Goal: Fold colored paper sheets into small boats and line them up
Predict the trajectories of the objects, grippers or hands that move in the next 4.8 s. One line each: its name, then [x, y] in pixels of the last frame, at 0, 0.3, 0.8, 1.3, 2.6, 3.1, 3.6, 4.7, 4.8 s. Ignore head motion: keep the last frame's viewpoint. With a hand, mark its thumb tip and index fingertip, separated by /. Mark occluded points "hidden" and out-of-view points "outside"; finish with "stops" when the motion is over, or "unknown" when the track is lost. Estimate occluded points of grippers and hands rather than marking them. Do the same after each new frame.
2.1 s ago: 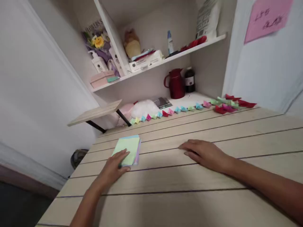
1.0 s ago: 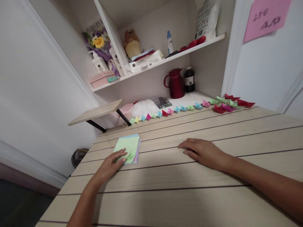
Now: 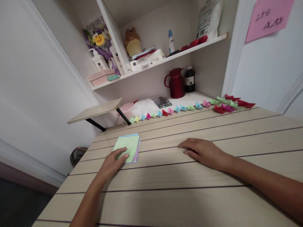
light green paper sheet: [126, 148] [126, 148] [145, 133] [189, 154] [188, 153] [189, 156] [192, 169] [176, 145] [175, 144]
left hand: [128, 155]/[127, 150] [128, 154]/[129, 151] [144, 130]/[144, 132] [176, 141]/[178, 141] [177, 149]/[175, 141] [171, 140]/[176, 141] [189, 159]/[191, 161] [174, 143]/[174, 142] [174, 143]/[174, 142]
right hand: [187, 152]/[179, 148] [187, 151]/[179, 148] [186, 148]/[182, 128] [194, 142]/[187, 126] [196, 142]/[194, 139] [195, 142]/[201, 145] [192, 146]/[196, 156] [188, 148]/[184, 148] [188, 149]/[183, 147]

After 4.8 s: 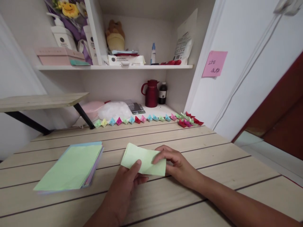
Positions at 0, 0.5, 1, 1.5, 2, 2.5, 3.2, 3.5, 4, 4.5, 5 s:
light green paper sheet: [144, 160] [141, 156] [142, 159] [150, 160] [150, 159] [169, 162] [146, 169] [143, 163] [149, 165] [143, 160] [156, 175]
left hand: [144, 160]/[143, 157] [144, 157]/[147, 157] [150, 164]/[147, 167] [152, 169]/[149, 166] [151, 165]/[150, 169] [141, 156]/[150, 170] [140, 159]/[147, 160] [143, 160]/[148, 163] [149, 163]/[155, 167] [148, 163]/[148, 163] [156, 175]/[156, 184]
right hand: [157, 167]/[153, 164] [160, 161]/[164, 159] [156, 166]/[164, 161] [156, 169]/[161, 165] [155, 175]/[151, 156] [163, 158]/[163, 157] [158, 176]/[148, 173] [155, 170]/[153, 170] [153, 171]/[160, 162] [153, 167]/[158, 169] [157, 168]/[153, 157]

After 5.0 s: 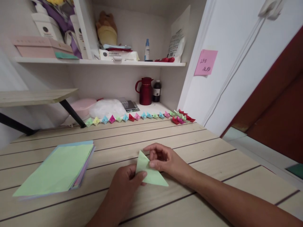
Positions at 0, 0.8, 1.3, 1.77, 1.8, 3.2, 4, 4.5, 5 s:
light green paper sheet: [149, 172] [150, 163] [153, 172] [152, 171] [152, 170] [146, 170] [146, 171] [149, 172] [151, 168]
left hand: [148, 172]/[148, 180] [142, 161]/[142, 168] [146, 167]/[143, 175] [145, 164]/[143, 171] [145, 164]/[143, 171] [142, 158]/[144, 164] [142, 160]/[144, 162] [143, 160]/[148, 162] [143, 162]/[147, 173]
right hand: [149, 165]/[146, 154] [150, 157]/[155, 162] [166, 152]/[148, 150] [158, 153]/[151, 150] [158, 153]/[152, 151] [153, 153]/[149, 161] [148, 168]/[147, 141] [147, 176]/[144, 152] [150, 165]/[155, 157]

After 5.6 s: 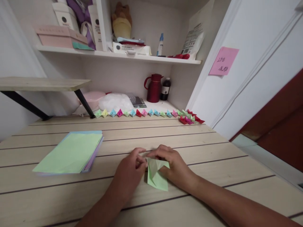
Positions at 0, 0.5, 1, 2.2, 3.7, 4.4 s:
light green paper sheet: [157, 173] [160, 176] [160, 179] [160, 180] [166, 182] [164, 182]
left hand: [146, 165]/[148, 153] [149, 176]/[146, 164] [148, 174]/[155, 167] [141, 180]/[148, 176] [144, 187]/[159, 180] [146, 190]/[159, 186]
right hand: [163, 167]/[147, 158] [159, 176]/[154, 167] [166, 170]/[153, 170] [160, 172]/[162, 170] [172, 171]/[171, 174] [162, 173]/[163, 168]

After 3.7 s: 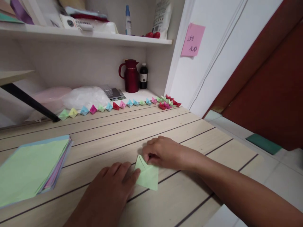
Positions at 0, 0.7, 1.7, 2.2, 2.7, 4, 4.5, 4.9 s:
light green paper sheet: [146, 173] [144, 174] [138, 164] [138, 161] [139, 158] stops
left hand: [124, 186]/[140, 173] [125, 189]/[140, 179] [126, 164]/[123, 153] [134, 169]/[133, 153] [131, 170]/[134, 162] [129, 165]/[128, 150] [127, 167]/[137, 154] [127, 168]/[136, 155]
right hand: [151, 161]/[150, 165] [141, 166]/[141, 161] [135, 154]/[136, 152] [142, 164]/[136, 153] [151, 152]/[143, 150] [141, 150]/[144, 148] [138, 151]/[143, 147] [139, 148]/[135, 148]

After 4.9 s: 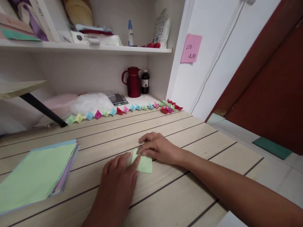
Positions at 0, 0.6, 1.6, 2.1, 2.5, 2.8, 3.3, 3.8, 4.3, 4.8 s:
light green paper sheet: [142, 161] [142, 165] [146, 169] [140, 163] [136, 155] [133, 154] [137, 165] [140, 175] [131, 171] [127, 158]
left hand: [132, 172]/[140, 159] [133, 173]/[141, 161] [133, 176]/[144, 164] [133, 176]/[142, 162] [129, 158]/[115, 144] [116, 150]/[121, 144] [134, 161]/[122, 143] [137, 166]/[133, 144] [131, 156]/[124, 143] [135, 159]/[132, 155]
right hand: [143, 152]/[139, 152] [139, 156]/[132, 148] [145, 157]/[142, 156] [141, 151]/[144, 151] [141, 144]/[145, 144] [142, 143]/[147, 143] [141, 146]/[146, 146] [136, 160]/[132, 147] [134, 164]/[139, 163] [136, 154]/[142, 155]

